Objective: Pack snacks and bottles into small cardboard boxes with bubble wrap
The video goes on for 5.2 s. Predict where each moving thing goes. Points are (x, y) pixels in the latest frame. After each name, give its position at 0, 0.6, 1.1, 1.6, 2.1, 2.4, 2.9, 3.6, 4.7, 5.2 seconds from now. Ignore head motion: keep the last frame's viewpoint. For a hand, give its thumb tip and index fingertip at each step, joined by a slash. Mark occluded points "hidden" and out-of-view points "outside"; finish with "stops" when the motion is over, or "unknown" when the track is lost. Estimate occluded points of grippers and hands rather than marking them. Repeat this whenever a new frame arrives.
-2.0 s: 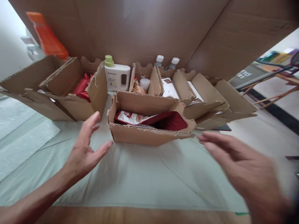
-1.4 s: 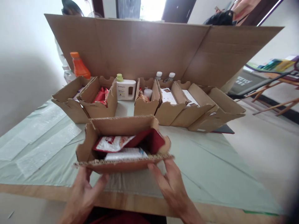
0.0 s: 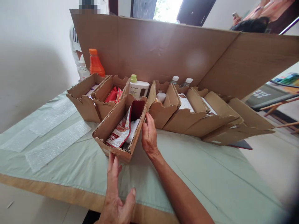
cardboard box with maroon and white snack pouch: (122, 128) (135, 110) (141, 91) stops
cardboard box with red snack bags: (110, 95) (110, 95) (110, 95) (112, 101) (147, 167) (148, 156) (157, 124) stops
bubble wrap sheet: (58, 146) (58, 146) (58, 146) (58, 146) (58, 146) (58, 146) (58, 146) (81, 135) (143, 175) (145, 173)
rolled bubble wrap bundle: (134, 129) (144, 109) (146, 98) stops
left hand: (127, 184)/(114, 158) (140, 151)/(137, 128) (129, 155)/(133, 142) (100, 168)/(103, 160) (104, 169)/(96, 153) (116, 166)/(115, 160) (123, 148)/(123, 136) (67, 150)/(69, 152) (131, 217)/(134, 200) (126, 204)/(124, 175)
right hand: (145, 123)/(145, 112) (150, 127)/(146, 125) (145, 127)/(143, 126) (117, 111)/(113, 112) (196, 169)/(196, 149) (167, 189)/(165, 170) (168, 155)/(170, 149) (171, 166)/(170, 159) (164, 177)/(166, 160) (159, 201)/(155, 198)

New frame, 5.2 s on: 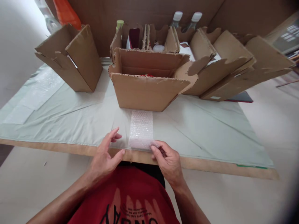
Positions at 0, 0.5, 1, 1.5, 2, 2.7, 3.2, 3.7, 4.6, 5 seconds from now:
cardboard box with red snack bags: (149, 80) (149, 80) (149, 80) (149, 80) (149, 80) (149, 80) (149, 80) (149, 80) (127, 86) (83, 92)
bubble wrap sheet: (141, 129) (141, 129) (138, 130) (138, 129) (137, 131) (188, 106) (174, 91) (165, 81) (141, 84) (95, 76)
left hand: (123, 149)/(120, 130) (132, 141)/(133, 127) (132, 149)/(137, 142) (132, 139)/(134, 132) (129, 132)/(129, 124) (134, 137)/(132, 118) unknown
right hand: (152, 145)/(149, 144) (154, 150)/(150, 144) (149, 144)/(142, 142) (147, 141)/(143, 138) (146, 137)/(143, 133) (197, 112)/(192, 109) (158, 86)/(167, 85) (206, 79)/(209, 76) (147, 102)/(148, 104) (112, 85)/(115, 69)

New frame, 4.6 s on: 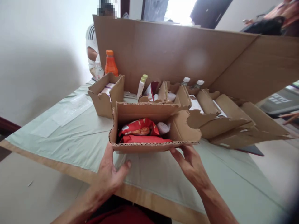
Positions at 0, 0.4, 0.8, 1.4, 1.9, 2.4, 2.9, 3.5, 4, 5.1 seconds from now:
cardboard box with red snack bags: (152, 129) (113, 124) (113, 116) (131, 94) stops
cardboard box with white and purple packs: (107, 95) (107, 95) (107, 95) (107, 95) (107, 95) (102, 124) (105, 133) (163, 124) (165, 124) (155, 126)
bubble wrap sheet: (163, 128) (125, 113) (120, 107) (131, 89) stops
left hand: (125, 156)/(116, 137) (112, 166)/(96, 148) (119, 162)/(105, 143) (132, 131)/(129, 116) (102, 100)/(103, 97) (116, 153)/(124, 151) (75, 121)/(88, 118) (128, 130)/(126, 123) (129, 125)/(131, 122) unknown
right hand: (167, 144)/(165, 144) (135, 121)/(139, 109) (130, 119)/(131, 109) (139, 123)/(139, 119) (138, 123)/(138, 119) (136, 123)/(136, 119) (122, 173)/(128, 150) (165, 147)/(168, 142) (166, 146)/(168, 143) (172, 148)/(174, 142)

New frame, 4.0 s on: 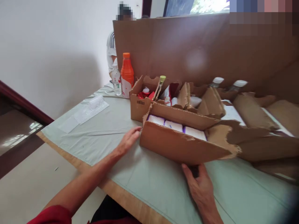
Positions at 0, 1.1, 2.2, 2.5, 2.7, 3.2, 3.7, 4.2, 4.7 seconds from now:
cardboard box with white and purple packs: (185, 136) (171, 136) stops
bubble wrap sheet: (91, 110) hidden (172, 201) (174, 198) (176, 200) (173, 195) (171, 199) (168, 195) (166, 193)
right hand: (184, 163)/(187, 158) (192, 166)/(195, 159) outside outside outside (208, 211)/(213, 200) (206, 214)/(205, 209) (172, 210)/(166, 195) (194, 199)/(194, 193)

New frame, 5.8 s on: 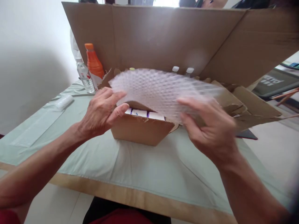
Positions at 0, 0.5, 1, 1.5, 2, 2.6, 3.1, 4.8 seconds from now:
cardboard box with white and purple packs: (143, 124) (143, 124) (143, 124) (144, 121) (152, 124) (57, 131) (78, 109) hidden
bubble wrap sheet: (161, 92) (143, 113) (143, 110) (144, 116) (148, 119) (55, 124) (76, 105) hidden
right hand: (186, 115)/(177, 103) (164, 115)/(154, 112) (176, 113)/(170, 107) (167, 137)/(167, 125) (181, 145)/(176, 135) (95, 115)/(96, 103) (101, 129)/(100, 117) (280, 143)/(278, 145)

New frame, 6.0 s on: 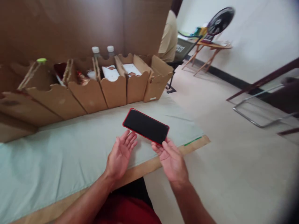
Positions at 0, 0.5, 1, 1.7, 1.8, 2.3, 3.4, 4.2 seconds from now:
smartphone in red case: (146, 126) (104, 143) (107, 146) (113, 144) (102, 137) (101, 135) (100, 137) (105, 137)
left hand: (116, 134)/(129, 129) (86, 137)/(96, 132) (87, 139)/(100, 133) (95, 140)/(117, 148) (87, 136)/(108, 138) (85, 136)/(106, 131) (82, 138)/(106, 137) (91, 139)/(111, 137)
right hand: (162, 140)/(161, 136) (113, 152)/(114, 139) (114, 145)/(113, 137) (89, 117)/(97, 122) (100, 104)/(101, 109) (106, 136)/(105, 127) (115, 158)/(113, 154) (112, 156)/(110, 152)

